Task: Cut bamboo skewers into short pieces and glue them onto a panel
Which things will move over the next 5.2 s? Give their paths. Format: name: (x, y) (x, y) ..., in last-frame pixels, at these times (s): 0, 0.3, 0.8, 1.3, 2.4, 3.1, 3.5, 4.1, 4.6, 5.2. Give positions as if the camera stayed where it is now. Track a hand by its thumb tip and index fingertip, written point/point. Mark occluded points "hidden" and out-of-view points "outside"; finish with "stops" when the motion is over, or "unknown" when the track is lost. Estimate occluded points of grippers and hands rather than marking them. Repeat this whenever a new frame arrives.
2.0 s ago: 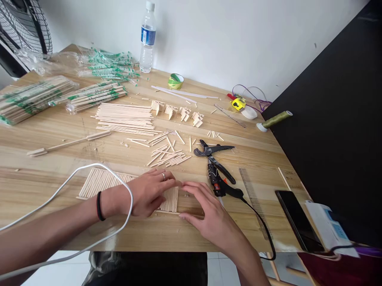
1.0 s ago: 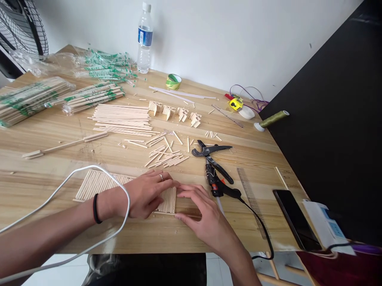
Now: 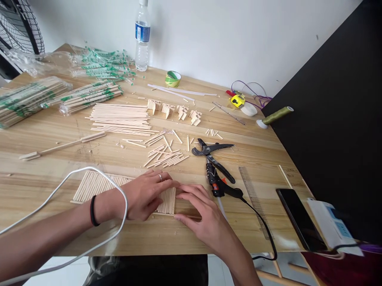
short bamboo piece: hidden hidden hidden hidden (182, 176) (177, 200) stops
left hand: (158, 199)/(183, 188) (158, 199)/(183, 187) (158, 199)/(183, 188) (159, 198)/(180, 186) (158, 199)/(177, 189) (158, 199)/(180, 188) (157, 198)/(182, 187) (164, 195)/(182, 188) stops
right hand: (178, 213)/(175, 201) (178, 212)/(175, 201) (178, 212)/(175, 201) (180, 208)/(176, 202) (189, 177)/(186, 181) (185, 207)/(180, 204) (180, 212)/(175, 205) (182, 213)/(177, 218) (182, 213)/(177, 218) (238, 208)/(231, 193)

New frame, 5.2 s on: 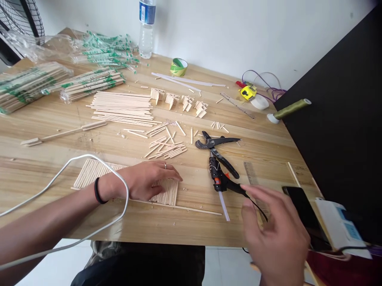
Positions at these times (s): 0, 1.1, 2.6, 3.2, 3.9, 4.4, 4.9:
black hot glue gun: (220, 177) (227, 225) (217, 222) (216, 217) (215, 212) (213, 209) (213, 207)
right hand: (240, 202)/(234, 186) (211, 228)/(209, 227) (205, 229)/(205, 208) (204, 223)/(205, 204) (203, 218)/(202, 203) (198, 211)/(195, 215) (198, 207)/(202, 220)

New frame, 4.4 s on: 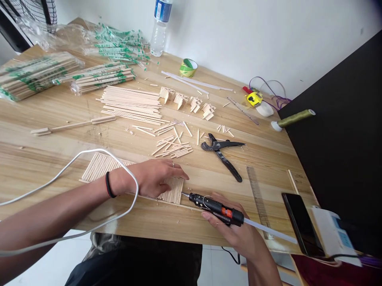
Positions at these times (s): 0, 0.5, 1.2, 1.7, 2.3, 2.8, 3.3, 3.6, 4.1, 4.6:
black hot glue gun: (219, 210) (219, 208) (222, 205) (219, 206) (219, 204) (219, 201) (217, 199) (218, 196) (221, 201) (248, 185)
left hand: (168, 187)/(188, 181) (168, 187)/(188, 181) (168, 187)/(188, 181) (167, 186)/(187, 181) (168, 187)/(189, 181) (168, 186)/(188, 180) (168, 186)/(190, 178) (168, 187)/(191, 171) stops
right hand: (204, 211)/(199, 214) (203, 207)/(206, 219) (211, 207)/(207, 211) (206, 204)/(198, 203) (205, 202)/(204, 210) (205, 199)/(206, 209) (204, 196)/(203, 204) (204, 194)/(206, 205) (210, 201)/(209, 210) (234, 189)/(243, 188)

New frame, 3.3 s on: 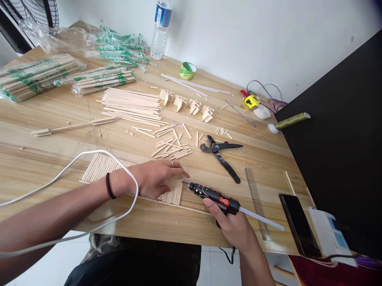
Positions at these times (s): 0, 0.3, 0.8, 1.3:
black hot glue gun: (216, 199) (216, 197) (219, 202) (245, 186)
right hand: (202, 196)/(202, 205) (203, 194)/(205, 206) (209, 202)/(208, 210) (232, 190)/(241, 189)

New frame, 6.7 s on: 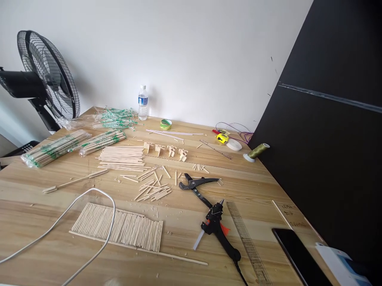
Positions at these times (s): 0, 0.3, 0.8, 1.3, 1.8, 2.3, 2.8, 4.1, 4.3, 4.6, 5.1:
black hot glue gun: (215, 222) (215, 222) (215, 222) (215, 222) (215, 223) (217, 222) (228, 227) (234, 231) stops
short bamboo piece: hidden hidden hidden hidden hidden (175, 209) (166, 191) (172, 225) (168, 226) (165, 228) (165, 227)

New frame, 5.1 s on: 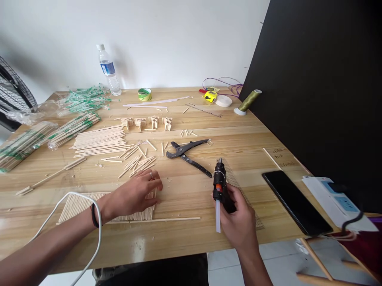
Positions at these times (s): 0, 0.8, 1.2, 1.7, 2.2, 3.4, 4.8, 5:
black hot glue gun: (220, 185) (219, 186) (227, 195) (203, 220) (188, 221) (183, 224) (184, 223) (186, 222)
short bamboo piece: (155, 199) (154, 208) stops
left hand: (157, 199)/(161, 194) (156, 205)/(159, 200) (146, 191)/(150, 188) (141, 202)/(144, 198) (135, 209)/(144, 203) stops
right hand: (214, 198)/(217, 186) (212, 196)/(217, 186) (215, 198)/(215, 195) (191, 219)/(198, 230) (176, 224)/(184, 233) (171, 232)/(180, 233) (175, 229)/(178, 225) (177, 230)/(178, 221)

